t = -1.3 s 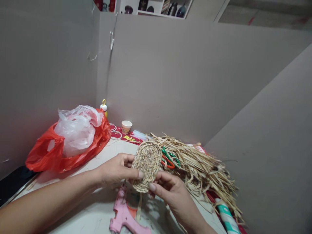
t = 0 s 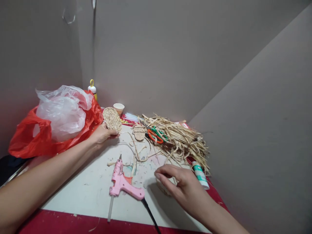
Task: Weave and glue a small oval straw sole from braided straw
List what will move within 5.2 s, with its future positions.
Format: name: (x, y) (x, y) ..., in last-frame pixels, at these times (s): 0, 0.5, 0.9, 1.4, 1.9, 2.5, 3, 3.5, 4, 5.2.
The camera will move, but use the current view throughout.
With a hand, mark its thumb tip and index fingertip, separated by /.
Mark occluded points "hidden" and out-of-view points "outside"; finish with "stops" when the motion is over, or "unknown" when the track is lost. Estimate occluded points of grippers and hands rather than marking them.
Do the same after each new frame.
oval woven straw sole: (112, 120) (109, 121) (107, 121) (109, 122) (114, 124) (115, 124) (114, 124) (117, 123) (129, 130) (146, 125)
orange and green handled scissors: (154, 133) (154, 133) (154, 133) (150, 132) (153, 133) (160, 137) (167, 129) (190, 121) (147, 126) (169, 127)
left hand: (120, 133)/(116, 127) (118, 134)/(114, 128) (118, 134)/(113, 128) (119, 133)/(116, 129) (122, 136)/(119, 133) (123, 137)/(120, 135) (122, 135)/(120, 133) (122, 130)/(120, 133) (130, 140)/(130, 143) (133, 137)/(130, 131)
right hand: (159, 174)/(157, 181) (216, 174)/(213, 174) (166, 144)/(166, 141) (155, 139)/(156, 135) (160, 138)/(160, 134) (166, 140)/(165, 138) (167, 140)/(170, 140) (174, 119)/(177, 123) (130, 135)/(138, 133) (149, 128)/(155, 131)

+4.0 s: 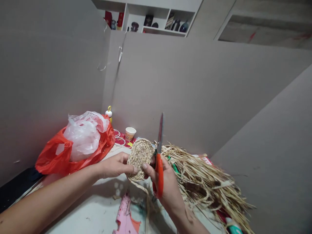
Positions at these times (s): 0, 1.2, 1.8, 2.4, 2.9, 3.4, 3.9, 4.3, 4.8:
oval woven straw sole: (140, 159) (159, 156) (158, 157) (145, 144) (145, 146) (143, 147) (141, 152) (144, 153) (144, 156)
orange and green handled scissors: (159, 159) (184, 165) (183, 166) (163, 169) (166, 168) (164, 166) (162, 163) stops
left hand: (141, 172)/(140, 174) (145, 168)/(142, 160) (147, 172)/(147, 165) (142, 161)/(142, 158) (142, 163)/(141, 161) (141, 167)/(139, 165) (140, 171)/(139, 169) (139, 172)/(139, 170) (139, 174)/(139, 172)
right hand: (141, 165)/(150, 164) (162, 161)/(169, 165) (160, 163)/(167, 166) (145, 168)/(151, 167) (148, 166)/(154, 167) (147, 166)/(153, 166) (146, 170)/(152, 168) (146, 172)/(152, 168) (147, 173)/(151, 169)

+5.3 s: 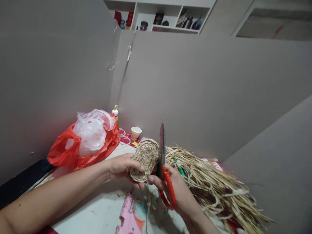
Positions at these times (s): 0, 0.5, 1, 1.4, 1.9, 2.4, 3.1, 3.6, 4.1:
oval woven straw sole: (145, 160) (147, 156) (135, 133) (116, 114) (123, 127) (116, 120) (112, 118) (118, 123) (119, 124)
orange and green handled scissors: (164, 169) (166, 168) (170, 166) (209, 155) (202, 157) (202, 168) (151, 173) stops
left hand: (144, 171)/(150, 172) (149, 179)/(151, 173) (141, 154)/(139, 148) (123, 130)/(120, 128) (132, 143)/(130, 137) (129, 134)/(124, 132) (129, 133)/(126, 131) (134, 139)/(132, 137) (135, 140)/(130, 138)
right hand: (147, 177)/(152, 174) (148, 177)/(152, 168) (154, 174)/(159, 168) (186, 160)/(195, 158) (189, 160)/(196, 159) (187, 164)/(189, 171) (143, 179)/(146, 177) (142, 178)/(145, 180) (142, 178)/(150, 186)

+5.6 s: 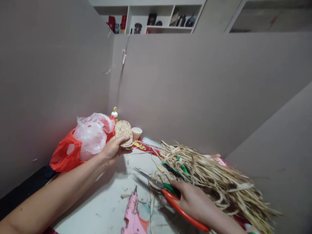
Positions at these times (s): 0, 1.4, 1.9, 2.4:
oval woven straw sole: (124, 134) (134, 139) stops
orange and green handled scissors: (167, 191) (174, 193) stops
pink hot glue gun: hidden hidden (203, 200) (182, 190)
left hand: (130, 138)/(130, 139) (142, 147)/(140, 150) (141, 147)/(140, 147) (141, 146)/(140, 151)

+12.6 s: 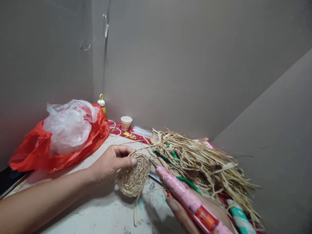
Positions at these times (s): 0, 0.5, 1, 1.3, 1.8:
oval woven straw sole: (134, 174) (133, 174) (128, 160) (129, 155) (141, 176)
pink hot glue gun: hidden hidden (175, 203) (150, 203) (154, 211)
left hand: (140, 163)/(135, 161) (138, 159)/(135, 159) (133, 149)/(130, 149) (134, 153)/(132, 157) (142, 179)/(143, 184)

